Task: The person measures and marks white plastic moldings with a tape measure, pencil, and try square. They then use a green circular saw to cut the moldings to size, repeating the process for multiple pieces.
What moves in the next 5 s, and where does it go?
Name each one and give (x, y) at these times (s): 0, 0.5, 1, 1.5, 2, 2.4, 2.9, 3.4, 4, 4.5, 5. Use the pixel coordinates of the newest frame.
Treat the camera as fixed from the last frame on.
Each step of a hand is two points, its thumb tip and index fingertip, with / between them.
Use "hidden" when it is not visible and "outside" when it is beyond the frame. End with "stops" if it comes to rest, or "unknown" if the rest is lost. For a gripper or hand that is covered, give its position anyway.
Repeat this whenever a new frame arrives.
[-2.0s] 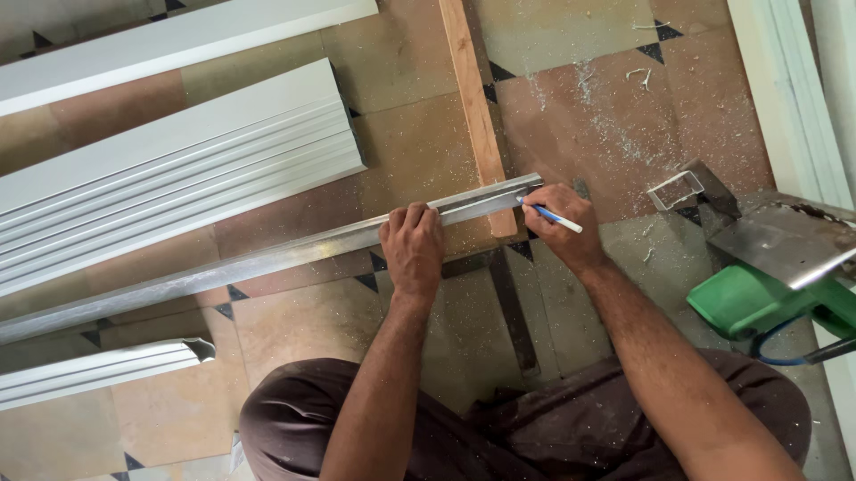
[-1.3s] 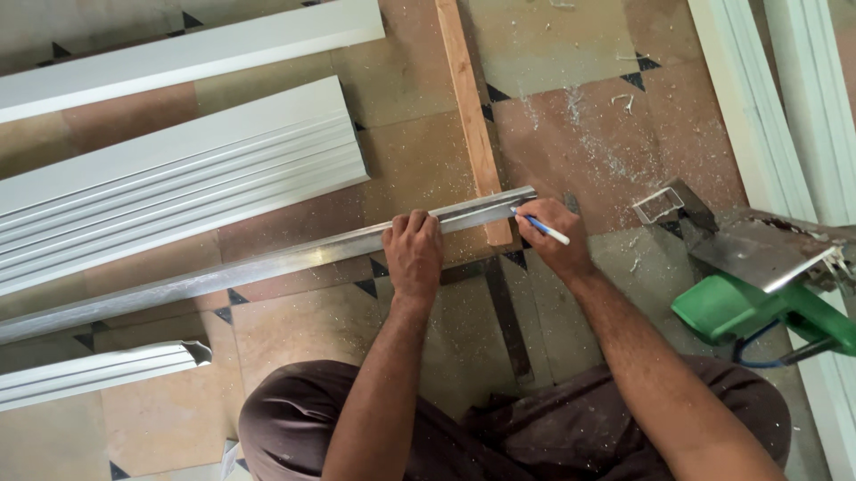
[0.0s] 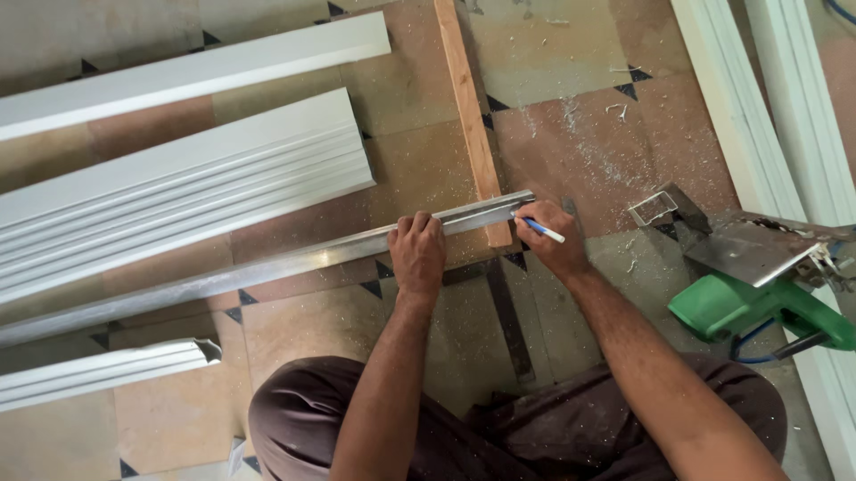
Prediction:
long silver metal channel: (254, 270) (264, 282) (267, 285) (295, 281) (395, 265) (379, 276) (334, 292) (299, 291) (298, 282) (308, 276) (306, 278)
blue and white pen: (540, 228) (526, 315) (576, 307) (572, 274) (794, 393) (827, 418) (795, 409) stops
dark metal try square: (503, 299) (503, 299) (544, 288) (540, 239) (522, 264) (532, 266) (540, 256) (530, 256) (531, 251) stops
red pencil: hidden hidden hidden hidden (812, 368) (830, 389) (854, 417) outside (580, 218) stops
left hand: (440, 227)/(436, 227) (444, 248)/(444, 247) (437, 245)/(425, 210) (477, 250)/(458, 204) (489, 240)/(484, 212) (488, 239)/(484, 216) (506, 228)/(500, 202) (477, 257)/(503, 212) (481, 251)/(497, 208) (507, 250)/(503, 206) (507, 248)/(501, 208)
right hand: (519, 220)/(523, 213) (503, 313)/(523, 295) (550, 305)/(566, 281) (537, 273)/(556, 251) (697, 375)/(695, 364) (795, 420)/(821, 428) (777, 436)/(766, 417) (826, 392)/(800, 375) (559, 219)/(558, 213) stops

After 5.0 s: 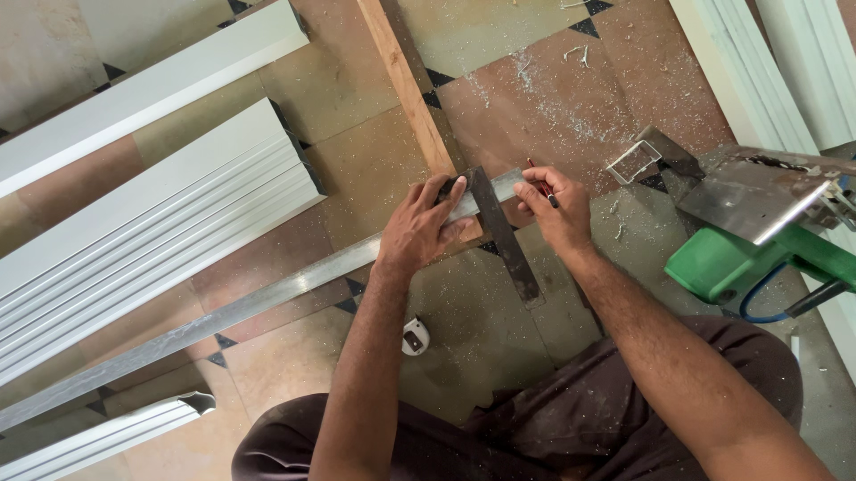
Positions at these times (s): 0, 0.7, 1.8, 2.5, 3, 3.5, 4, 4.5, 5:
long silver metal channel: (265, 297) (264, 298) (262, 300) (267, 304) (269, 307) (272, 305) (279, 305) stops
red pencil: (543, 183) (539, 205) (567, 186) (530, 188) (532, 197) stops
left hand: (472, 225)/(462, 181) (472, 222)/(463, 180) (473, 224)/(465, 179) (465, 209)/(450, 187) (462, 201)/(455, 186) (469, 219)/(458, 182) (465, 207)/(456, 183) stops
right hand: (520, 183)/(521, 178) (526, 202)/(527, 194) (548, 179)/(545, 171) (511, 200)/(514, 173) (516, 197)/(519, 185) stops

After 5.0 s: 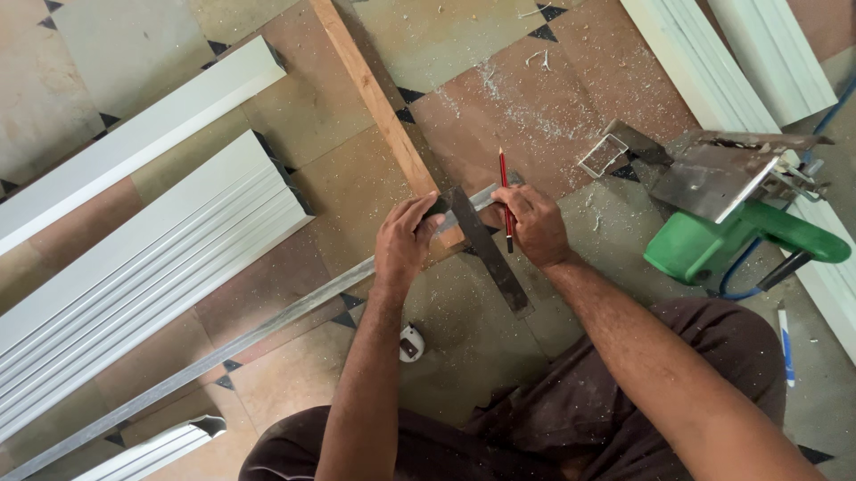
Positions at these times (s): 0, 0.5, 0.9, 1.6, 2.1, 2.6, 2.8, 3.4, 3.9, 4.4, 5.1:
long silver metal channel: (267, 327) (264, 325) (253, 329) (249, 330) (247, 333) (256, 330) (260, 323) (314, 294) (269, 317) (269, 318) (246, 325)
dark metal try square: (483, 243) (482, 242) (483, 240) (487, 242) (485, 236) (453, 232) (456, 228) (463, 228) (472, 224) stops
red pencil: (506, 200) (506, 200) (527, 221) (516, 228) (513, 186) (526, 175) (595, 233) (821, 383) hidden hidden hidden
green circular saw: (732, 214) (732, 214) (732, 214) (732, 214) (732, 214) (732, 214) (732, 214) (732, 214) (732, 214) (759, 188) (686, 200)
left hand: (443, 216)/(433, 193) (455, 234)/(432, 192) (451, 229)/(434, 189) (454, 227)/(435, 188) (456, 229)/(435, 187) (417, 212)/(406, 194) (416, 211)/(408, 191) (431, 209)/(418, 190) (436, 207)/(427, 179) (441, 232)/(436, 181) (450, 225)/(437, 177)
right hand: (494, 203)/(497, 190) (498, 205)/(497, 190) (512, 213)/(509, 201) (502, 222)/(501, 211) (490, 195)/(494, 180) (508, 180)/(506, 162) (581, 238)/(572, 213) (818, 386)/(809, 387) outside/(829, 219) (843, 199)/(811, 186) (772, 157)/(785, 137)

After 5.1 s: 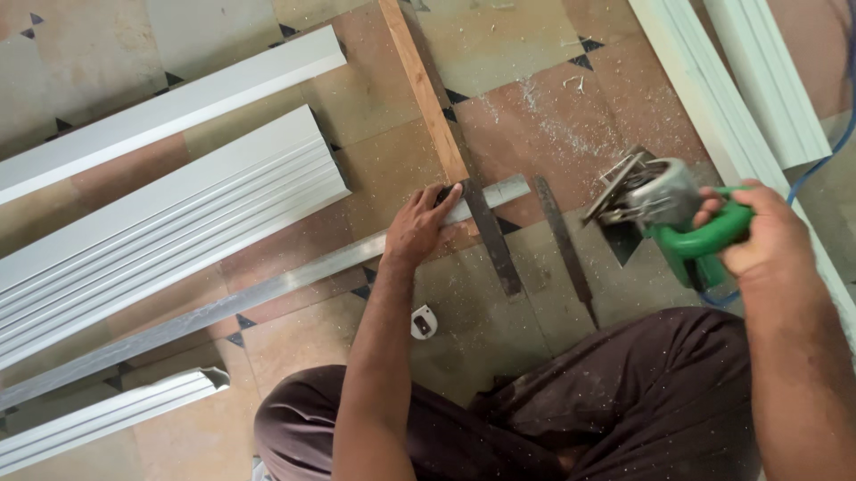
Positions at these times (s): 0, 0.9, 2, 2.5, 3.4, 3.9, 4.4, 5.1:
dark metal try square: (488, 230) (500, 228) (502, 223) (502, 221) (504, 218) (505, 217) (510, 212) (512, 210)
green circular saw: (673, 214) (535, 220) (520, 211) (527, 203) (525, 203) (513, 208) (511, 211) (506, 209)
left hand: (464, 230)/(459, 184) (465, 226)/(467, 182) (469, 219)/(470, 182) (466, 219)/(469, 178) (473, 217)/(469, 177) (477, 216)/(471, 175) (480, 212)/(475, 172) (485, 210)/(477, 169)
right hand: (738, 198)/(747, 186) (572, 195)/(578, 176) (559, 181)/(564, 162) (560, 180)/(566, 161) (561, 177)/(566, 158) (561, 174)/(565, 155) (565, 170)/(571, 150) (564, 164)/(569, 144)

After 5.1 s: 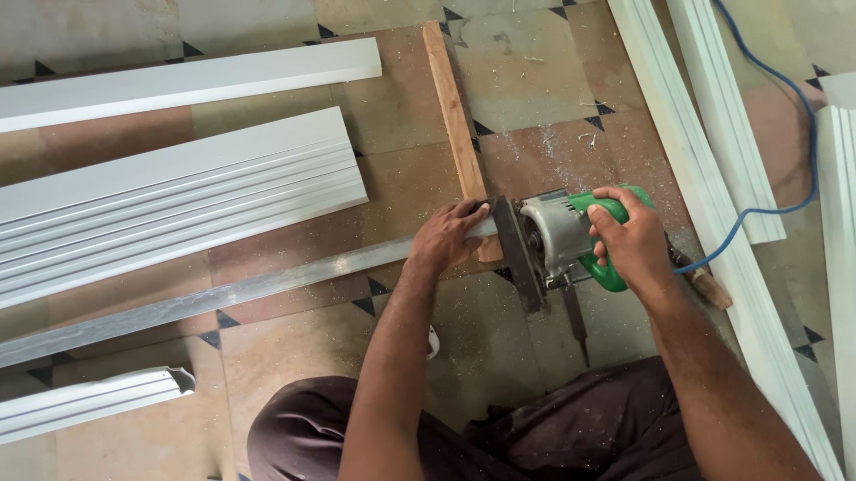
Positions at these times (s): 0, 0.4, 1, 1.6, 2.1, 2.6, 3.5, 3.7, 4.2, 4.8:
dark metal try square: (512, 247) (514, 245) (517, 243) (519, 244) (515, 244) (511, 249) (504, 249) (496, 246) (502, 300) (498, 303)
green circular saw: (572, 238) (573, 236) (569, 228) (567, 222) (564, 215) (549, 197) (613, 252) (609, 254) (624, 256) (628, 261)
left hand: (487, 244)/(485, 205) (488, 242)/(487, 204) (490, 239)/(490, 201) (491, 240)/(490, 203) (489, 240)/(487, 203) (486, 243)/(485, 205) (471, 243)/(475, 204) (465, 228)/(463, 204) (465, 298)/(446, 275) (453, 245)/(429, 236)
right hand: (592, 211)/(591, 195) (592, 208)/(593, 192) (594, 196)/(594, 181) (589, 188)/(590, 173) (585, 179)/(585, 165) (570, 159)/(569, 144) (654, 234)/(652, 217) (649, 242)/(649, 226) (661, 243)/(660, 225) (657, 248)/(656, 232)

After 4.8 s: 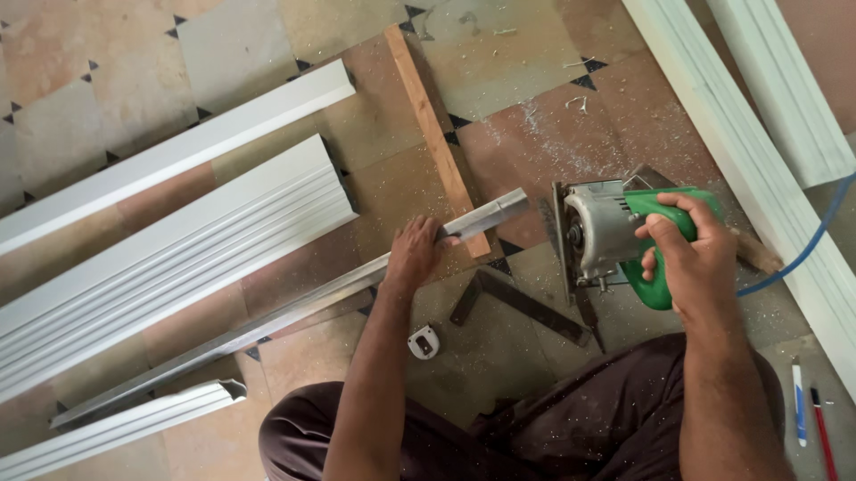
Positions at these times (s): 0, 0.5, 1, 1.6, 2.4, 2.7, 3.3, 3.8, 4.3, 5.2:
long silver metal channel: (297, 310) (280, 312) (279, 312) (280, 312) (273, 314) (273, 314) (266, 312) (332, 295) (383, 278) (450, 292)
green circular saw: (623, 238) (589, 245) (556, 233) (550, 226) (547, 221) (548, 216) (587, 192) (817, 252) (809, 271) (789, 241)
left hand: (458, 242)/(439, 236) (470, 240)/(442, 237) (472, 236)/(446, 236) (472, 235)/(447, 235) (471, 237)/(451, 235) (474, 233)/(451, 235) (469, 236)/(446, 231) (458, 240)/(441, 216) (431, 252)/(428, 240) (801, 299)/(764, 295)
right hand: (652, 220)/(655, 199) (604, 234)/(605, 212) (569, 219)/(573, 196) (564, 209)/(568, 190) (557, 199)/(560, 179) (557, 192)/(560, 172) (633, 155)/(641, 129) outside outside outside/(844, 280)

